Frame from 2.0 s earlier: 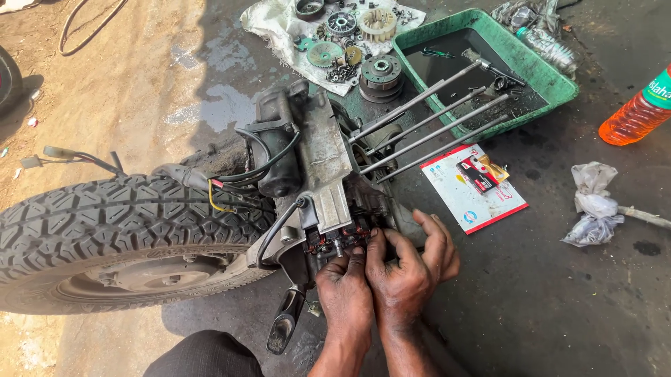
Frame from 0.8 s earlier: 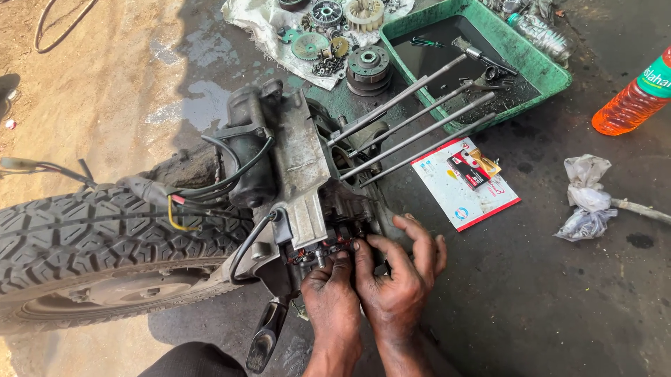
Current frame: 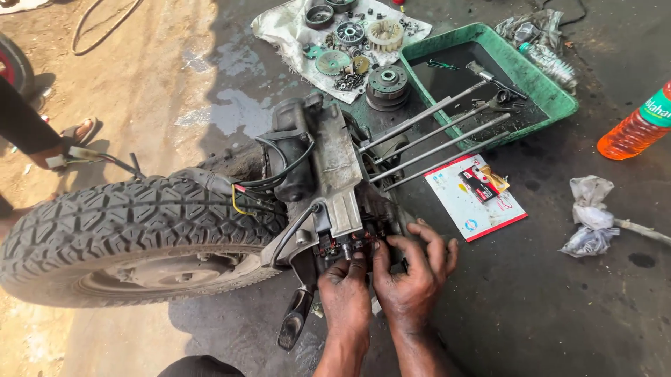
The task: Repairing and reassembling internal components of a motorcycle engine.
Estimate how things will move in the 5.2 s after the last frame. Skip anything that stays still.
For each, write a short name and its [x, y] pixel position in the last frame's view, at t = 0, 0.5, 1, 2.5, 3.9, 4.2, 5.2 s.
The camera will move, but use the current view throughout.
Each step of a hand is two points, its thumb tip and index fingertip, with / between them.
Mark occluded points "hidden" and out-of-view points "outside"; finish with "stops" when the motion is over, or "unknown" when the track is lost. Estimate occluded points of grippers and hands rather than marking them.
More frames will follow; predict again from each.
scooter engine with attached rear wheel: [320, 202] [321, 204] [322, 204] [326, 200] [330, 208] stops
left hand: [360, 253]/[376, 264] [361, 254]/[375, 256] [360, 252]/[375, 256] [364, 252]/[375, 248] [360, 253]/[371, 256] [362, 255]/[372, 264] [362, 256]/[366, 251]
right hand: [380, 243]/[391, 239] [385, 242]/[393, 241] [385, 242]/[395, 241] [390, 238]/[397, 241] [392, 243]/[400, 243] [399, 252]/[417, 235] [391, 260]/[400, 246]

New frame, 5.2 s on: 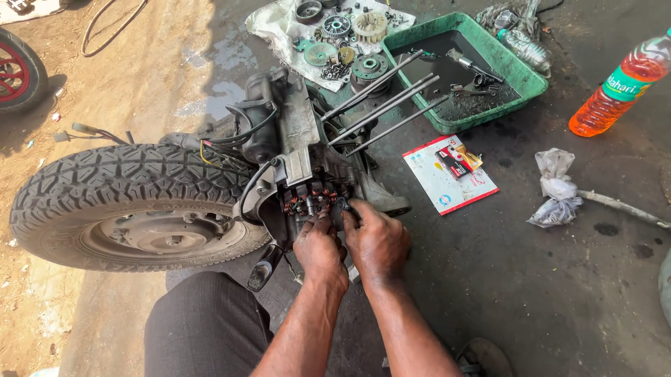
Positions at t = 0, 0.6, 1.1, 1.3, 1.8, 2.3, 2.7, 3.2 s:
left hand: [324, 215]/[328, 210] [328, 212]/[335, 207] [327, 215]/[333, 208] [327, 222]/[332, 212] [330, 219]/[338, 219] [335, 218]/[319, 220] [334, 218]/[318, 221] [332, 221]/[327, 220]
right hand: [345, 213]/[353, 202] [343, 213]/[353, 203] [354, 206]/[362, 201] [365, 206]/[372, 201] [395, 200]/[400, 192] [440, 232]/[442, 221] [446, 232]/[447, 221] [448, 228]/[449, 218]

